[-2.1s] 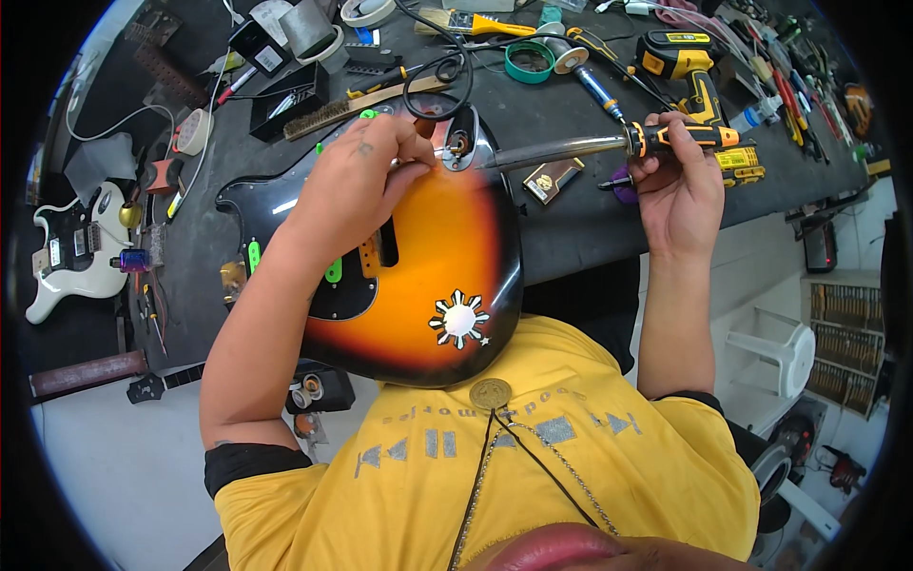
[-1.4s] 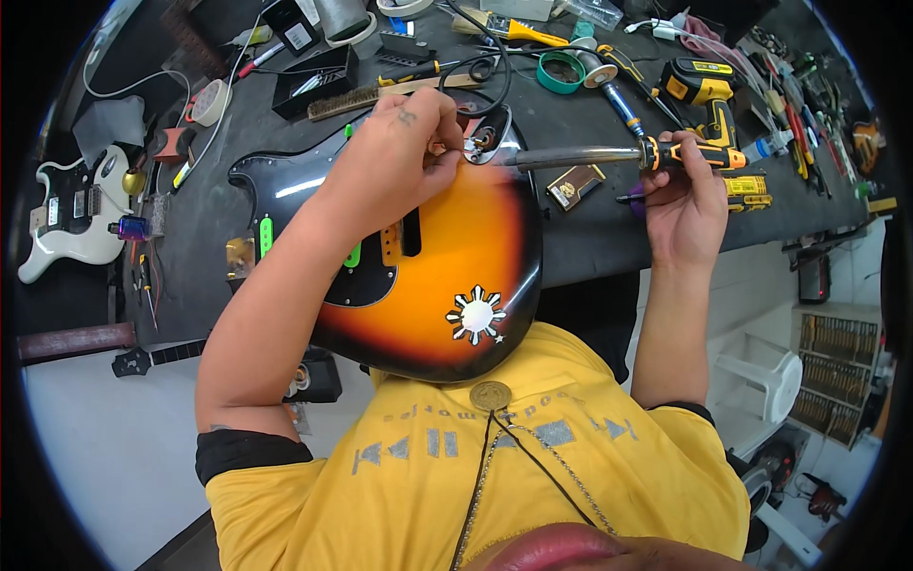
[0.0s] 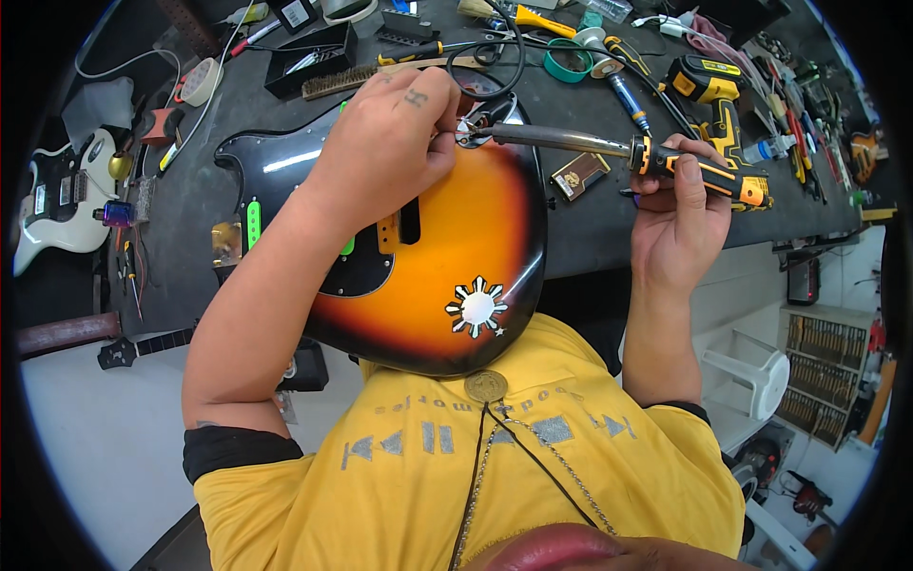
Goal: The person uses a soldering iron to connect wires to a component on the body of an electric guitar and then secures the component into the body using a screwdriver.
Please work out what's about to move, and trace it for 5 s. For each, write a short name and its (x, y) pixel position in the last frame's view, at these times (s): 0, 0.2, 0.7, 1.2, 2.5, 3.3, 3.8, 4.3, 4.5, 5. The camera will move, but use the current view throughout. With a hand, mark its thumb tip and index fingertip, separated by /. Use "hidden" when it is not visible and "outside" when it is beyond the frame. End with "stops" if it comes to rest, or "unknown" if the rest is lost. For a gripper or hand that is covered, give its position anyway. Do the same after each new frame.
soldering iron with black and orange handle: (642, 153) (641, 154) (640, 156) (642, 157) hidden (644, 160) (646, 162) (644, 162) (644, 163) (665, 169)

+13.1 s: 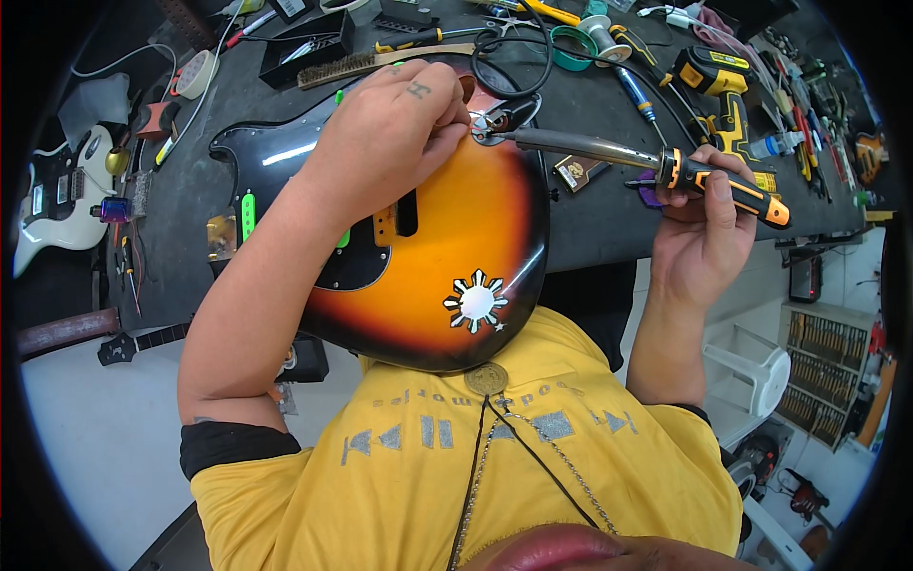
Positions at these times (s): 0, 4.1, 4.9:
left hand: (455, 125)/(442, 113) (438, 133)/(427, 111) (455, 127)/(449, 103)
right hand: (723, 180)/(721, 154) outside unknown

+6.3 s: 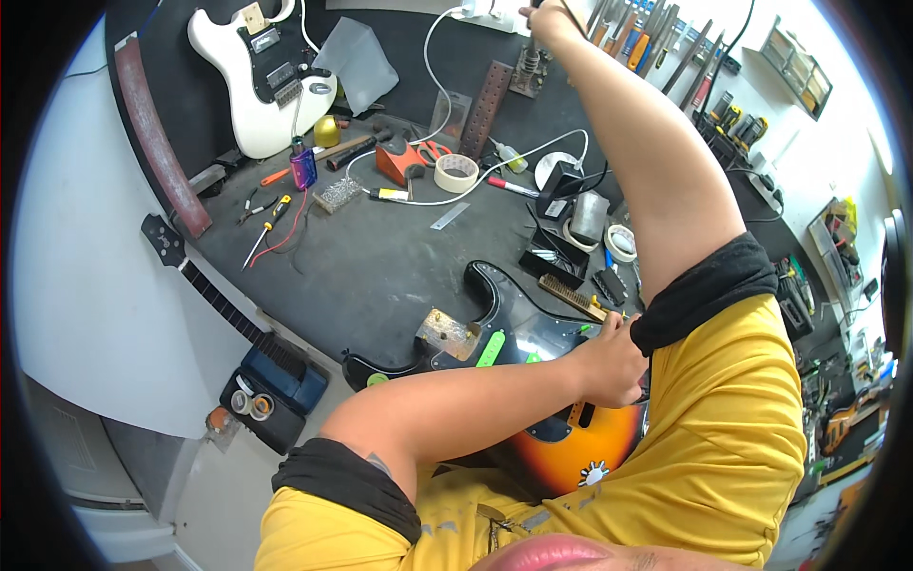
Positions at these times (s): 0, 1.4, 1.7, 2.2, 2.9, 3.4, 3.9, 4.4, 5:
black output jack plate: hidden (631, 394) (645, 371) (641, 353) (621, 365) (626, 362) (634, 332) (628, 322) (624, 363)
left hand: (632, 388)/(629, 371) (620, 372)/(625, 373) (620, 342)/(634, 331) (625, 348)/(635, 337) (622, 350)/(630, 347) (625, 366)/(629, 354) (635, 355)/(630, 338) (636, 346)/(632, 323) (626, 377)/(640, 354)
right hand: (529, 13)/(550, 18) (653, 398)/(654, 389) (665, 367)/(665, 361) (671, 352)/(671, 346) (650, 366)/(649, 358) (653, 363)/(652, 353) (669, 357)/(671, 346) (618, 370)/(622, 362) (652, 355)/(654, 349)

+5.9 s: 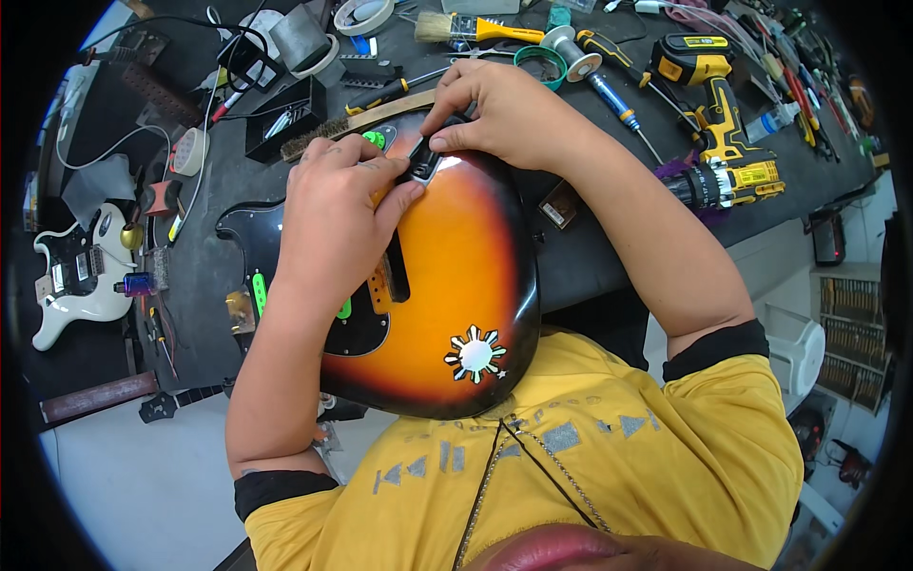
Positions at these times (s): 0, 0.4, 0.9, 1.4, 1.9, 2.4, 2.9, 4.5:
small yellow and black screwdriver: (158, 328) (158, 328) (158, 328) (158, 328) (156, 328) (154, 327) (296, 118) outside
left hand: (410, 189)/(399, 157) (409, 193)/(397, 160) (407, 194)/(402, 161) (410, 194)/(404, 153) (161, 295)/(155, 291) (156, 342)/(156, 340) (291, 177)/(291, 162) (422, 114)/(422, 82)
right hand: (438, 147)/(430, 127) (474, 55)/(455, 46) (501, 33)/(488, 28) (498, 32)/(490, 29) (495, 43)/(489, 40) (494, 45)/(486, 42) (326, 135)/(315, 85) unknown

